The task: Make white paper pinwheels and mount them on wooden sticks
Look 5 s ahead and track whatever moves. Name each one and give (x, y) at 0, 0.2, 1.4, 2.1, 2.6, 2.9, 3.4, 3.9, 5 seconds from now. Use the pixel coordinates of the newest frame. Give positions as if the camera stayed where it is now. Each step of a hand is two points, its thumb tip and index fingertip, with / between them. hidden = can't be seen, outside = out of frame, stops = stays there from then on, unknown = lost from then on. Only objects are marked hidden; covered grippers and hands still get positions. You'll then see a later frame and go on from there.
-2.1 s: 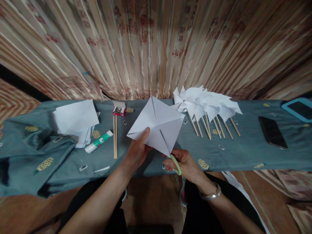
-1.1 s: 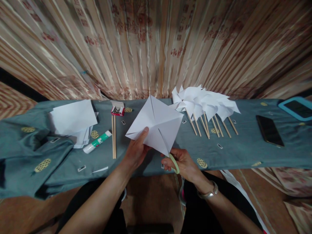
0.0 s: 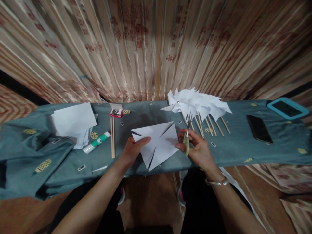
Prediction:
white paper square with diagonal slits: (157, 142) (157, 145) (156, 127) (139, 111) (147, 115) stops
green-handled scissors: (187, 135) (181, 139) (180, 128) (161, 153) stops
left hand: (153, 139)/(150, 135) (154, 140)/(151, 138) (165, 142)/(160, 134) (145, 120)/(139, 118) (150, 124)/(146, 121) (151, 125)/(146, 121) (151, 125)/(146, 122) (150, 125)/(146, 122) (149, 125)/(144, 122)
right hand: (175, 145)/(179, 132) (170, 149)/(171, 140) (166, 133)/(171, 132) (154, 164)/(155, 159) (156, 159)/(157, 157) (156, 159)/(157, 158) (156, 160)/(156, 157) (155, 161)/(156, 157) (154, 164)/(156, 157)

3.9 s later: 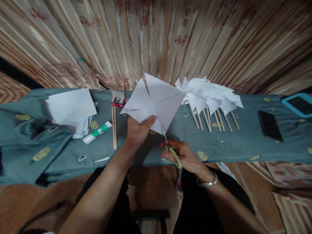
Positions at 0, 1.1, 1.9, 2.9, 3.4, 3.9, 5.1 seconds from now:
white paper square with diagonal slits: (153, 104) (151, 103) (152, 106) (155, 109) (156, 111) (158, 113) (159, 115)
left hand: (156, 116)/(151, 112) (154, 116)/(149, 112) (156, 118)/(149, 112) (159, 120)/(153, 116) (160, 121)/(155, 115) (162, 123)/(156, 118) (163, 125)/(158, 119)

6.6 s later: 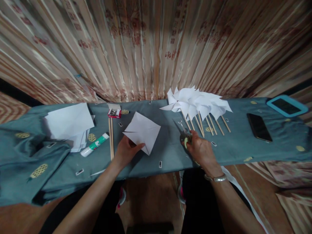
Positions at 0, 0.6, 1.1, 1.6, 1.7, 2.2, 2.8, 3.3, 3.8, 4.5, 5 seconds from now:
green and white glue stick: (96, 144) (96, 144) (96, 144) (96, 144) (96, 144) (96, 144) (96, 144) (96, 144) (95, 146) (119, 128) (149, 138)
white glue stick cap: (85, 152) (85, 152) (85, 152) (85, 152) (85, 152) (85, 152) (85, 152) (85, 152) (83, 154) (102, 128) (136, 140)
left hand: (144, 143)/(138, 133) (141, 148)/(147, 145) (144, 150)/(149, 145) (144, 149)/(148, 143) (144, 149)/(148, 143) (144, 150)/(148, 144) (144, 150)/(148, 142) (143, 153)/(149, 146) (149, 150)/(146, 142) (141, 152)/(145, 145) (139, 143)/(140, 135)
right hand: (187, 141)/(191, 132) (186, 141)/(186, 138) (150, 153)/(144, 150) (152, 154)/(145, 152) (152, 155)/(145, 153) (157, 158)/(147, 159) (154, 160)/(146, 157) (150, 153)/(144, 149) (106, 146)/(100, 146) (113, 136)/(112, 130) (147, 142)/(147, 135)

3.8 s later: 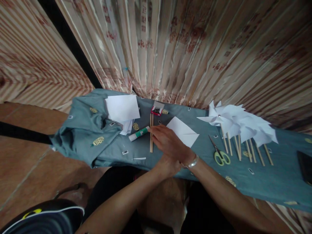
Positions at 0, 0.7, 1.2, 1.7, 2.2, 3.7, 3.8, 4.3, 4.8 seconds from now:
green and white glue stick: (140, 133) (164, 124) (190, 141) (200, 133) (199, 131) (190, 130) (189, 130) stops
white glue stick cap: (133, 137) (153, 120) (180, 140) (171, 136) (146, 132) (149, 130) stops
left hand: (185, 152)/(182, 144) (179, 151)/(184, 147) (185, 144)/(183, 136) (178, 138)/(174, 133) (150, 133)/(150, 129) (180, 153)/(182, 140) (180, 154)/(182, 141) unknown
right hand: (153, 137)/(148, 134) (164, 130)/(161, 124) (193, 145)/(191, 138) (202, 133)/(198, 135) (200, 129)/(197, 132) (183, 132)/(185, 131) (182, 131)/(184, 131) stops

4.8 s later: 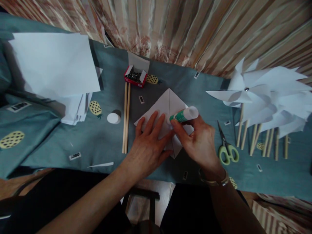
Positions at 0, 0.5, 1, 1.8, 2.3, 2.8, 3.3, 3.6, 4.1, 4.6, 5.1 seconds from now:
green and white glue stick: (184, 116) (181, 117) (182, 119) (184, 120) (184, 123) (186, 124) (187, 121) (187, 119) (185, 117) (181, 120) (184, 125)
right hand: (172, 121)/(177, 119) (170, 123)/(174, 121) (171, 125)/(175, 120) (173, 126)/(177, 121) (173, 129)/(176, 122) (174, 129)/(178, 122) (175, 127)/(180, 120) (175, 125)/(179, 119) (174, 123)/(178, 118) (170, 125)/(174, 119) (173, 130)/(176, 122)

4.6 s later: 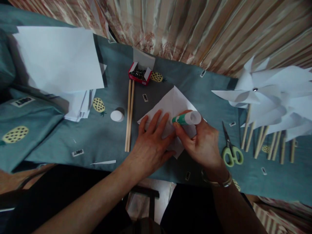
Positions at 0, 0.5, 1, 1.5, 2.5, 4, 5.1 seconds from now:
green and white glue stick: (186, 119) (189, 124) (221, 115) (212, 128) (189, 140) (107, 112) (107, 112)
white glue stick cap: (117, 116) (117, 116) (117, 116) (113, 115) (163, 135) (92, 124) (92, 124)
left hand: (172, 151)/(176, 132) (172, 152)/(176, 133) (165, 141)/(172, 123) (120, 120)/(120, 111) (166, 146)/(160, 125) (153, 149)/(159, 141) (169, 147)/(171, 147)
right hand: (174, 124)/(179, 118) (177, 129)/(180, 121) (221, 112)/(212, 116) (215, 128)/(204, 124) (202, 155)/(193, 135) (191, 152)/(181, 140) (183, 150)/(180, 142)

